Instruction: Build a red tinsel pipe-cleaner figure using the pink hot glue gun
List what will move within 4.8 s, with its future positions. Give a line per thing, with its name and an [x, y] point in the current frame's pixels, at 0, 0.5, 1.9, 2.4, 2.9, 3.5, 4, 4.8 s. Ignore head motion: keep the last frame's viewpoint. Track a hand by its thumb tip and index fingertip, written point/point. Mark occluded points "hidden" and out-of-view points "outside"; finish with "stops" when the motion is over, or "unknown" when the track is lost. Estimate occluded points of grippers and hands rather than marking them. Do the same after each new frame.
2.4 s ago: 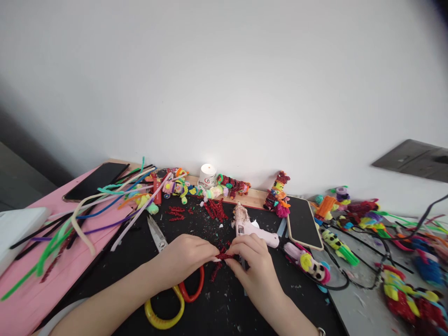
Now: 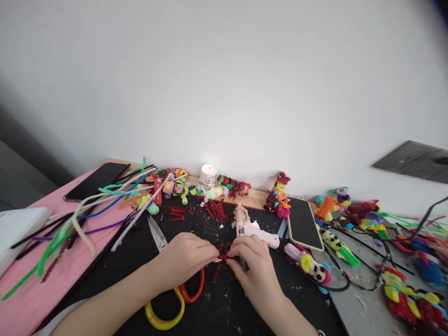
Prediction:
left hand: [218, 256]/[213, 262] [218, 254]/[214, 260] [217, 251]/[213, 256] [216, 251]/[214, 256] [209, 234]/[215, 237] [210, 235]/[214, 241] [205, 233]/[215, 237] [180, 204]/[180, 203]
right hand: [230, 256]/[229, 259] [229, 256]/[228, 257] [232, 252]/[230, 256] [231, 252]/[228, 258] [235, 247]/[229, 249] [233, 252]/[229, 250] [234, 250]/[228, 253] [243, 248]/[235, 256]

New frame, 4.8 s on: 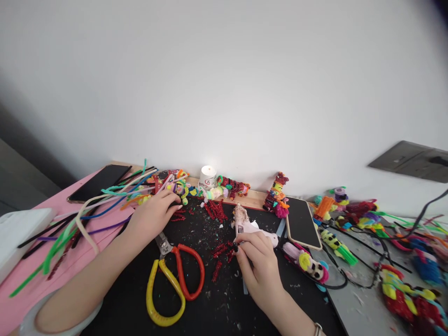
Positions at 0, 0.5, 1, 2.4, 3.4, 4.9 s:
short red tinsel piece: hidden hidden [184, 210] hidden hidden [210, 221]
left hand: [181, 204]/[181, 204] [181, 209]/[182, 208] [183, 207]/[186, 211] [195, 213]/[199, 213] [196, 215]/[200, 213] [203, 223]/[203, 223]
right hand: [242, 246]/[234, 254] [243, 246]/[236, 254] [246, 242]/[238, 245] [289, 217]/[309, 210] [315, 240]/[304, 219] [308, 230]/[306, 207]

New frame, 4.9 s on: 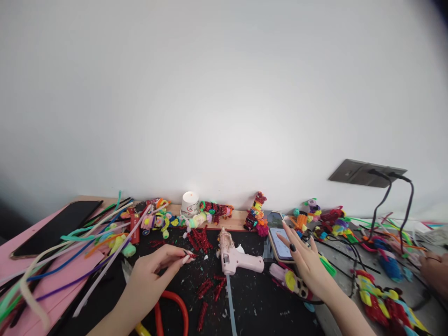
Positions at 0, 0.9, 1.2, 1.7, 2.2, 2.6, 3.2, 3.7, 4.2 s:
red tinsel pipe-cleaner figure: [212, 287] [212, 287] [212, 287] [212, 287] [212, 287] [208, 295] [209, 288] [212, 287] [212, 287]
short red tinsel piece: [192, 255] [195, 259] [195, 259] [195, 260] [205, 283] [206, 288] [203, 276] [201, 267] [200, 266]
left hand: [184, 259]/[185, 259] [187, 262]/[188, 266] [186, 263]/[187, 266] [187, 263]/[187, 267] [199, 279]/[194, 284] [202, 287]/[200, 293] [201, 303]/[201, 312] [195, 271]/[191, 284] [194, 271]/[191, 284]
right hand: [289, 247]/[284, 224] [302, 250]/[300, 227] [299, 246]/[296, 223] [290, 254]/[284, 229] [225, 285]/[220, 272] [217, 292]/[214, 304] [214, 300]/[209, 315] [280, 251]/[285, 232] [279, 251]/[285, 233]

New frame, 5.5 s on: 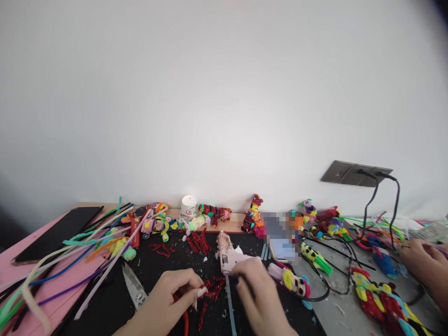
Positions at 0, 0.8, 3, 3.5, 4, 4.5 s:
right hand: [242, 277]/[233, 275] [278, 249]/[286, 232] [286, 245]/[284, 214] [289, 245]/[287, 215] [290, 250]/[286, 222] [226, 288]/[223, 277]

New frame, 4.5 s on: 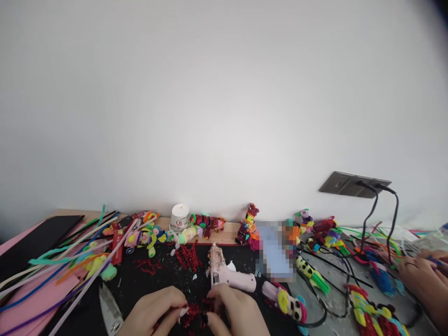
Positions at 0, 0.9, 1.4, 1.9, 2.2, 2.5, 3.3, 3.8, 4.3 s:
right hand: [215, 314]/[212, 302] [199, 322]/[196, 335] [197, 326]/outside [203, 318]/[199, 330] [203, 314]/[198, 323] [201, 318]/[197, 329] [211, 305]/[205, 317] [209, 306]/[204, 317] [208, 307]/[202, 320]

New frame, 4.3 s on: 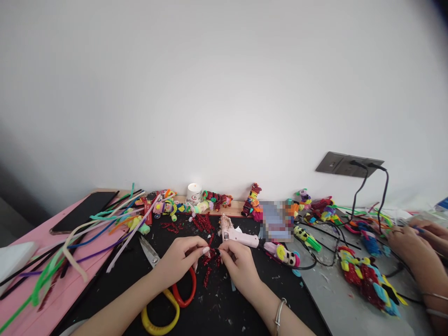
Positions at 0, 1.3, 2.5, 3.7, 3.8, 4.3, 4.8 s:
left hand: [208, 247]/[208, 257] [194, 231]/[197, 235] [198, 236]/[201, 241] [194, 232]/[198, 236] stops
right hand: [222, 250]/[218, 258] [238, 238]/[235, 232] [228, 248]/[225, 242] [231, 244]/[227, 238] [231, 244]/[228, 238] [234, 240]/[233, 235] [245, 245]/[237, 224]

